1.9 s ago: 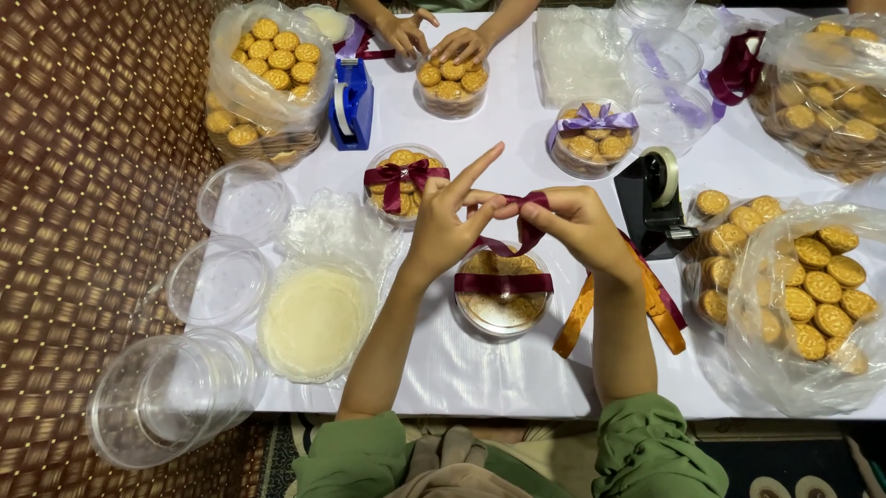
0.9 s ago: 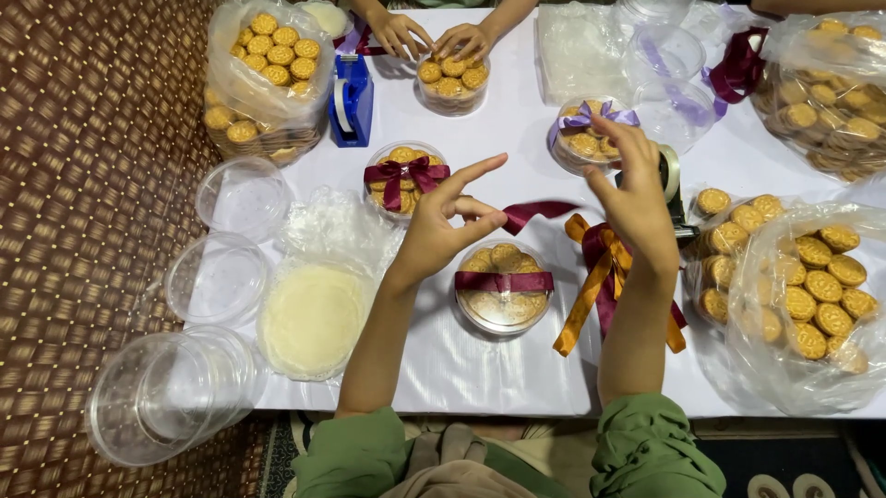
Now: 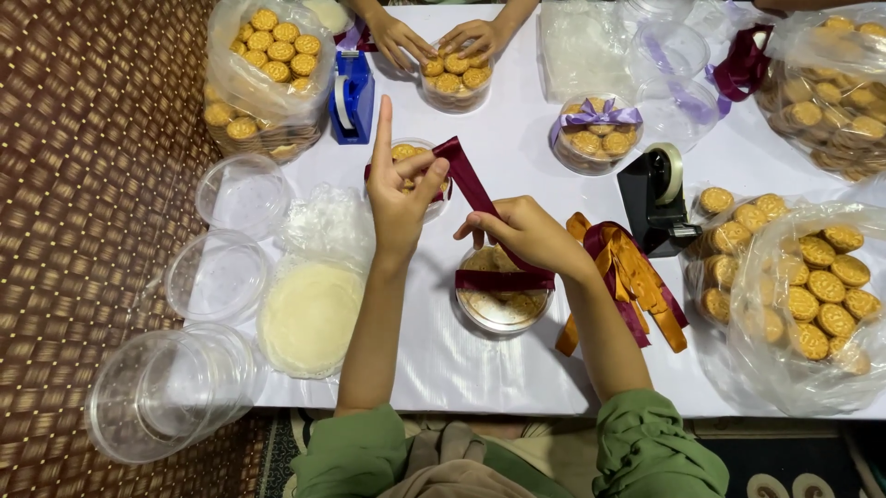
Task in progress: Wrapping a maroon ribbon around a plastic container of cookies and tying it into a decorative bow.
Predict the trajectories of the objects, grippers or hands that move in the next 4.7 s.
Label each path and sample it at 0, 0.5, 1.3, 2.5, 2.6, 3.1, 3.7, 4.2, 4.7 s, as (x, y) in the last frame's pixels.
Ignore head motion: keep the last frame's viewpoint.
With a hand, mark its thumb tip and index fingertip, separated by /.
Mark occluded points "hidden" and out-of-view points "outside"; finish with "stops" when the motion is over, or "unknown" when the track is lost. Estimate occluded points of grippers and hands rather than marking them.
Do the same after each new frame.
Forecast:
maroon satin ribbon: (473, 191) (474, 185) (480, 187) (526, 204) (531, 201) (515, 216) (505, 210) (488, 169) (483, 154)
left hand: (445, 162)/(380, 105) (488, 177)/(426, 111) (489, 203)/(461, 119) (516, 262)/(524, 171) (518, 264)/(527, 171) (516, 258)/(522, 184) (517, 245)/(515, 167) (489, 192)/(464, 129) (485, 187)/(462, 127)
right hand: (466, 215)/(461, 240) (459, 223)/(467, 253) (497, 227)/(474, 229) (526, 162)/(523, 142) (535, 158)/(534, 134) (515, 181)/(504, 165) (504, 180)/(508, 187) (502, 193)/(504, 173) (528, 167)/(529, 154)

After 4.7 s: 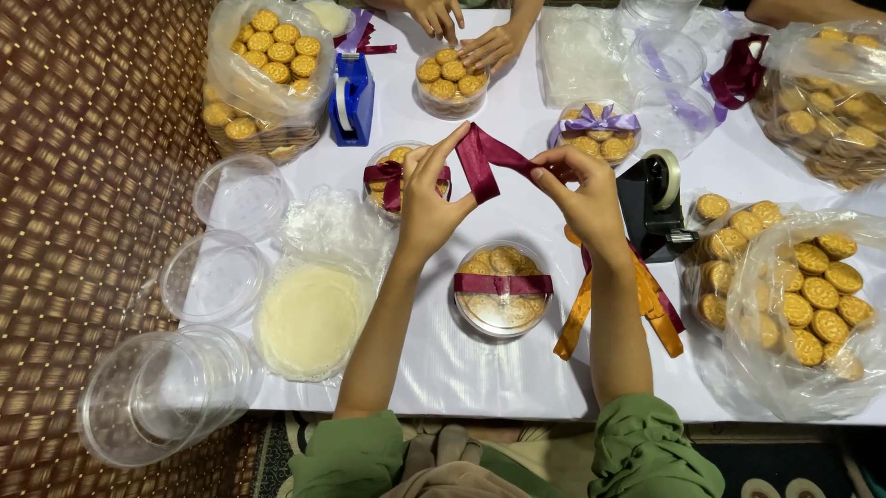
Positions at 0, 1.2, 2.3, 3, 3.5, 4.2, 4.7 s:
maroon satin ribbon: (485, 158) (481, 151) (496, 190) (503, 207) (488, 190) (488, 174) (501, 177)
left hand: (487, 191)/(464, 131) (478, 180)/(452, 120) (488, 177)/(500, 140) (514, 194)/(522, 155) (506, 198)/(489, 128) (491, 199)/(464, 127) (513, 213)/(496, 138)
right hand: (530, 171)/(531, 159) (530, 180)/(533, 167) (485, 187)/(507, 170) (497, 201)/(489, 190) (500, 205)/(488, 202) (536, 189)/(538, 197) (522, 178)/(525, 158)

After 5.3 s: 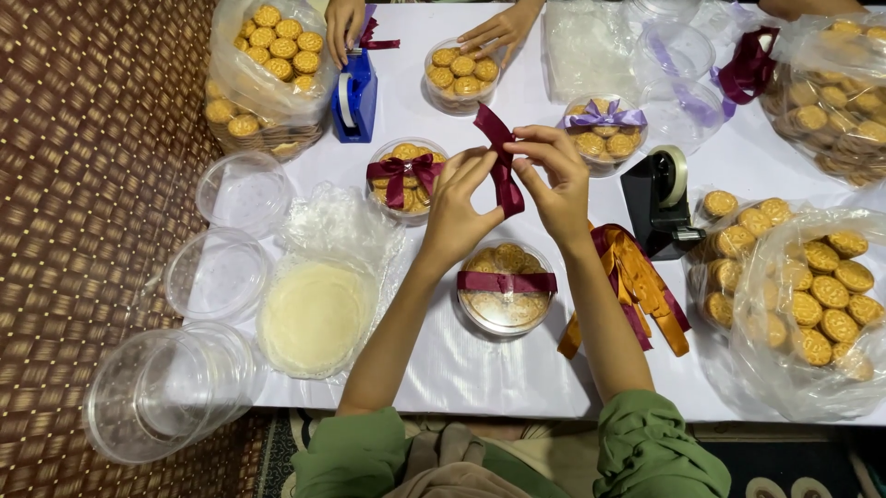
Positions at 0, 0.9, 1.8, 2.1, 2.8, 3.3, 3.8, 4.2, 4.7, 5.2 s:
maroon satin ribbon: (503, 160) (490, 165) (493, 178) (494, 175) (503, 183) (495, 177) (480, 168) (479, 175) (482, 181) (463, 174)
left hand: (514, 204)/(496, 149) (487, 201)/(489, 146) (495, 206)/(486, 160) (504, 201)/(486, 141) (505, 213)/(490, 130) (496, 209)/(482, 128) (495, 195)/(461, 120) (493, 203)/(465, 125) (491, 210)/(472, 131) (479, 198)/(449, 120)
right hand: (509, 159)/(508, 143) (495, 163)/(489, 155) (493, 177)/(504, 173) (502, 167)/(496, 160) (495, 185)/(513, 201) (499, 186)/(497, 180) (496, 185)/(498, 182) (521, 190)/(485, 173) (525, 209)/(484, 180) (515, 196)/(505, 191)

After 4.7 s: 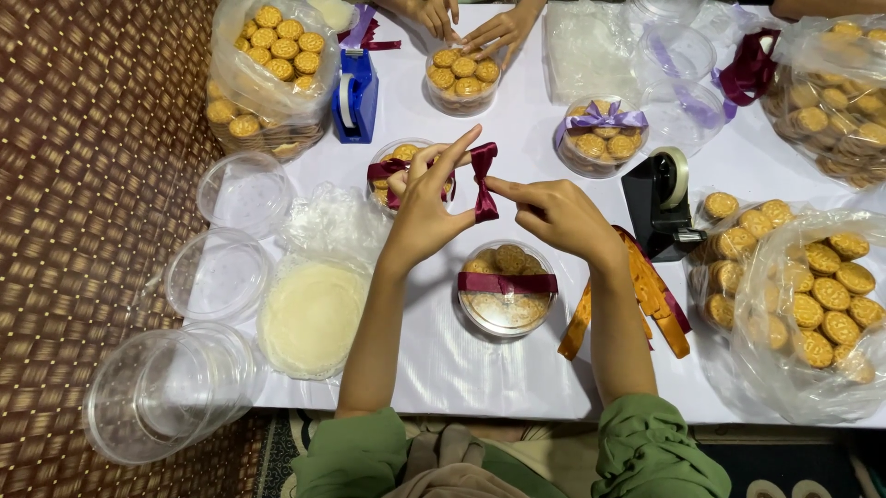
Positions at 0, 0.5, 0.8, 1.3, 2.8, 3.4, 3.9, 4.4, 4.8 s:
maroon satin ribbon: (483, 181) (464, 174) (475, 179) (504, 188) (515, 198) (498, 191) (478, 178) (449, 170) (441, 172)
left hand: (492, 210)/(473, 131) (479, 198)/(450, 120) (488, 204)/(460, 126) (513, 214)/(501, 137) (519, 210)/(517, 154) (499, 191)/(509, 149) (479, 176)/(482, 137) (448, 161)/(445, 122) (436, 154)/(432, 120)
right hand: (526, 209)/(484, 180) (515, 196)/(505, 191) (526, 167)/(509, 158) (492, 187)/(496, 193) (497, 181)/(497, 173) (506, 180)/(512, 170) (543, 150)/(530, 144) (512, 182)/(502, 169) (492, 201)/(491, 201)

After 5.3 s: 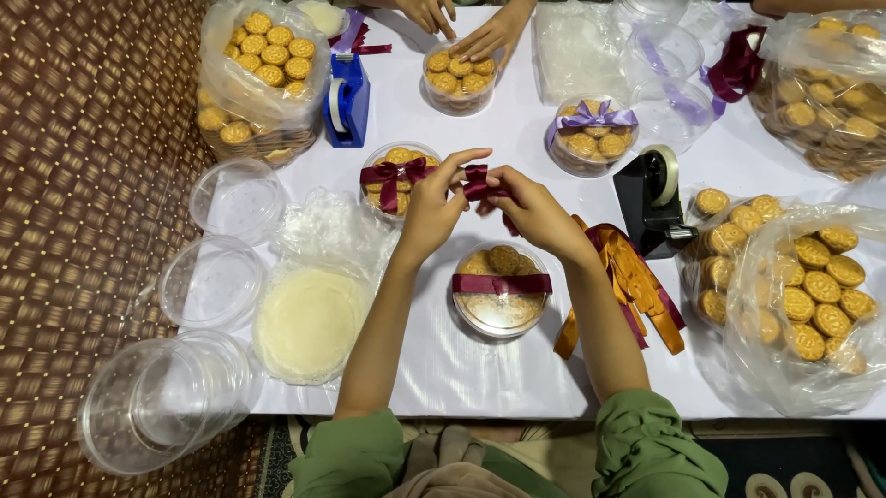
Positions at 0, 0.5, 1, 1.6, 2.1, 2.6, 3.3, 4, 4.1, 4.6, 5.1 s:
maroon satin ribbon: (480, 185) (479, 195) (479, 196) (479, 197) (466, 184) (477, 179) (494, 178) (482, 187) (487, 191) (504, 251) (499, 289)
left hand: (486, 189)/(489, 153) (493, 227)/(478, 136) (498, 232)/(481, 138) (500, 228)/(487, 137) (465, 179)/(461, 133) (474, 196)/(469, 136) (496, 193)/(476, 170) (470, 189)/(472, 160) (475, 187)/(472, 157) (462, 174)/(476, 162) (498, 290)/(498, 265)
right hand: (489, 200)/(474, 184) (491, 208)/(483, 205) (490, 200)/(484, 205) (488, 202)/(481, 209) (482, 198)/(475, 206) (498, 187)/(491, 193) (486, 188)/(489, 177) (490, 189)/(489, 177) (495, 192)/(495, 179) (508, 244)/(505, 232) (507, 280)/(509, 272)

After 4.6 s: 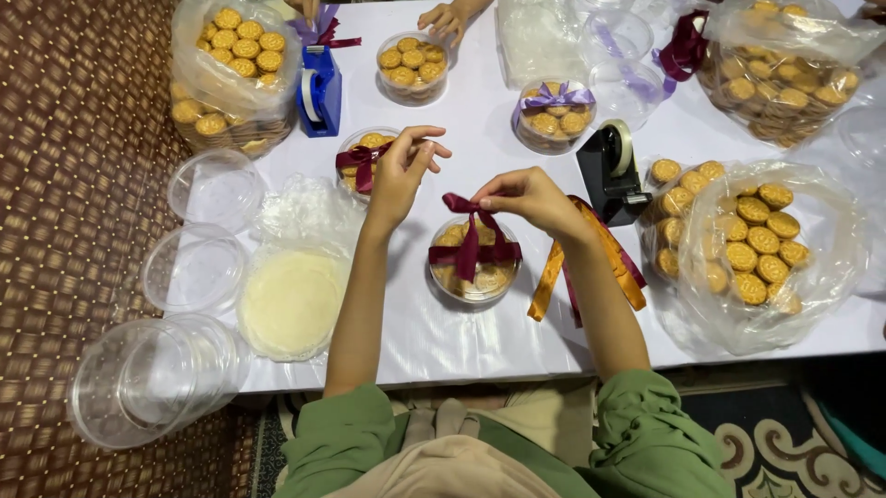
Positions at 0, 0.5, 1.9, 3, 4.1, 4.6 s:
maroon satin ribbon: (472, 214) (472, 256) (485, 256) (485, 257) (474, 253) (472, 256)
left hand: (428, 143)/(441, 132) (471, 256)/(469, 233) (466, 262)/(474, 250) (466, 260)/(475, 248) (468, 276)/(469, 254) (464, 265)/(468, 254)
right hand: (475, 207)/(472, 197) (479, 248)/(481, 241) (629, 183)/(634, 190) (637, 212)/(643, 215) (480, 245)/(490, 215) (482, 234)/(480, 237)

